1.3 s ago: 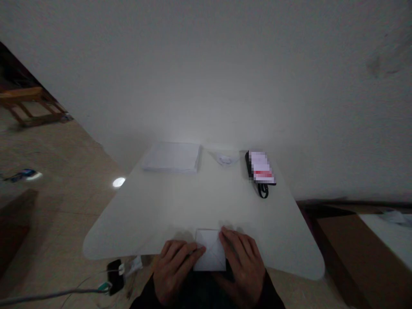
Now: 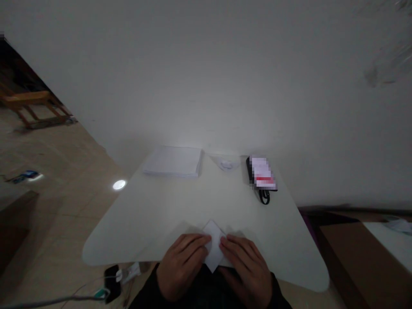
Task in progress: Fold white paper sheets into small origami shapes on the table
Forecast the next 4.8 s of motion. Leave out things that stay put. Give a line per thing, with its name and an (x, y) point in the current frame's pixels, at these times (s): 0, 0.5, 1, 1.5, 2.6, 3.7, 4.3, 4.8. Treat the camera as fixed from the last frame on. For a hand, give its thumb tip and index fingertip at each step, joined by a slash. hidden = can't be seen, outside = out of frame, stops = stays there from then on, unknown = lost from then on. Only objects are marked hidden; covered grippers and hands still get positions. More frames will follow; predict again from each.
folded white paper origami boat: (214, 245) (213, 239) (211, 238) (214, 239) (212, 239) (215, 240) (215, 235) (213, 230)
left hand: (203, 257)/(211, 255) (203, 254)/(207, 251) (201, 242)/(204, 231) (202, 246)/(207, 236) (207, 237)/(208, 236) (207, 258)/(216, 240) (221, 270)/(223, 244) (210, 265)/(209, 239)
right hand: (224, 266)/(219, 247) (232, 250)/(225, 245) (230, 242)/(226, 243) (229, 243)/(226, 243) (218, 236)/(223, 244) (221, 261)/(216, 244) (228, 260)/(224, 241) (229, 251)/(224, 236)

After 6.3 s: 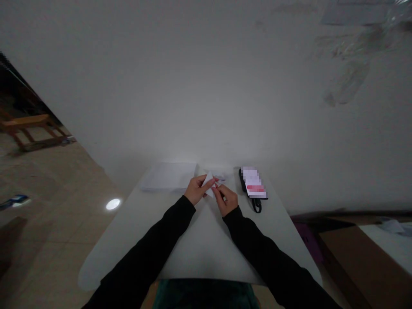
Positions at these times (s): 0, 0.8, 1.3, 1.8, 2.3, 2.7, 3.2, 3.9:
folded white paper origami boat: (210, 185) (212, 196) (210, 189) (210, 189) (212, 188) (211, 187) (216, 196) (211, 192)
left hand: (214, 181)/(217, 180) (214, 188)/(214, 194) (207, 182)/(211, 182) (209, 185)/(211, 177) (215, 191)/(216, 179) (213, 188)/(219, 183) (217, 195)/(222, 183) (206, 184)/(213, 181)
right hand: (215, 189)/(214, 197) (213, 192)/(217, 205) (214, 189)/(212, 198) (212, 191)/(212, 196) (210, 196)/(209, 197) (209, 194)/(210, 193) (215, 193)/(216, 190) (215, 192)/(214, 188)

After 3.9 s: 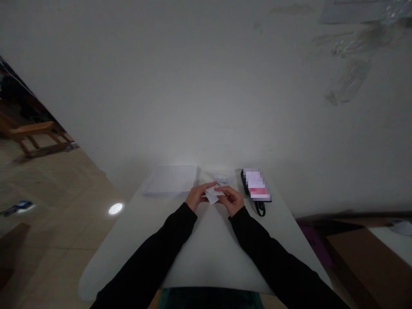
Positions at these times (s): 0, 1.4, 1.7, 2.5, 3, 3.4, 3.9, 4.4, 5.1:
folded white paper origami boat: (213, 195) (218, 193) (215, 194) (212, 205) (218, 207) (219, 206) stops
left hand: (209, 187)/(216, 184) (219, 197)/(217, 195) (217, 195)/(216, 193) (213, 201)/(211, 201) (218, 208)/(216, 207) (217, 204)/(216, 204) (217, 203)/(220, 204) (219, 203)/(216, 200) (215, 203)/(212, 202)
right hand: (218, 195)/(217, 191) (222, 191)/(222, 193) (219, 194)/(219, 195) (219, 204)/(219, 202) (223, 208)/(221, 207) (224, 208)/(223, 204) stops

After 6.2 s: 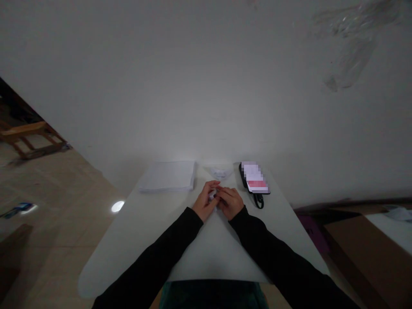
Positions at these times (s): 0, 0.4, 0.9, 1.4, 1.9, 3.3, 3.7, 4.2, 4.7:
left hand: (219, 197)/(220, 183) (218, 190)/(221, 185) (229, 200)/(226, 189) (225, 193)/(224, 183) (220, 191)/(228, 187) (211, 187)/(224, 192) (225, 193)/(226, 192) (223, 191)/(221, 185) (224, 194)/(220, 183)

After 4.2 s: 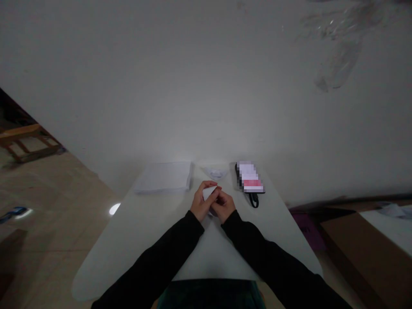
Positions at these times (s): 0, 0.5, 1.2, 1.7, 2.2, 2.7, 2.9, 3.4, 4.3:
left hand: (217, 191)/(216, 185) (218, 194)/(215, 183) (219, 196)/(215, 185) (225, 202)/(223, 192) (210, 186)/(210, 178) (209, 189)/(218, 182) (211, 189)/(219, 184) (211, 190)/(219, 185) (213, 191)/(213, 191)
right hand: (209, 199)/(207, 197) (210, 202)/(206, 195) (209, 203)/(204, 197) (214, 200)/(213, 201) (207, 200)/(208, 198) (212, 193)/(216, 195) (213, 193)/(215, 194) (213, 196)/(213, 198) (228, 185)/(227, 187)

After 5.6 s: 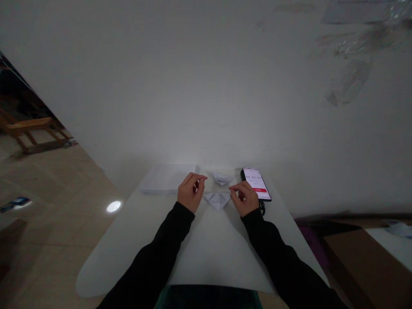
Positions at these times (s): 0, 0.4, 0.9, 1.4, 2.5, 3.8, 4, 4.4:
folded white paper origami boat: (217, 201) (217, 198) (215, 193) (217, 193) (217, 185) stops
white paper sheet: hidden (178, 178) (178, 178) (179, 179) (153, 168) (209, 202) (210, 208) (206, 230)
left hand: (205, 182)/(209, 180) (185, 190)/(184, 178) (177, 190)/(178, 183) (174, 184)/(176, 183) (138, 168)/(141, 170) (198, 195)/(200, 196) (192, 188)/(198, 194) (205, 210)/(207, 202)
right hand: (234, 191)/(230, 190) (219, 215)/(218, 207) (222, 197)/(220, 197) (230, 198)/(223, 199) (222, 194)/(219, 184) (225, 194)/(221, 189) (227, 195)/(223, 196) (222, 208)/(215, 217)

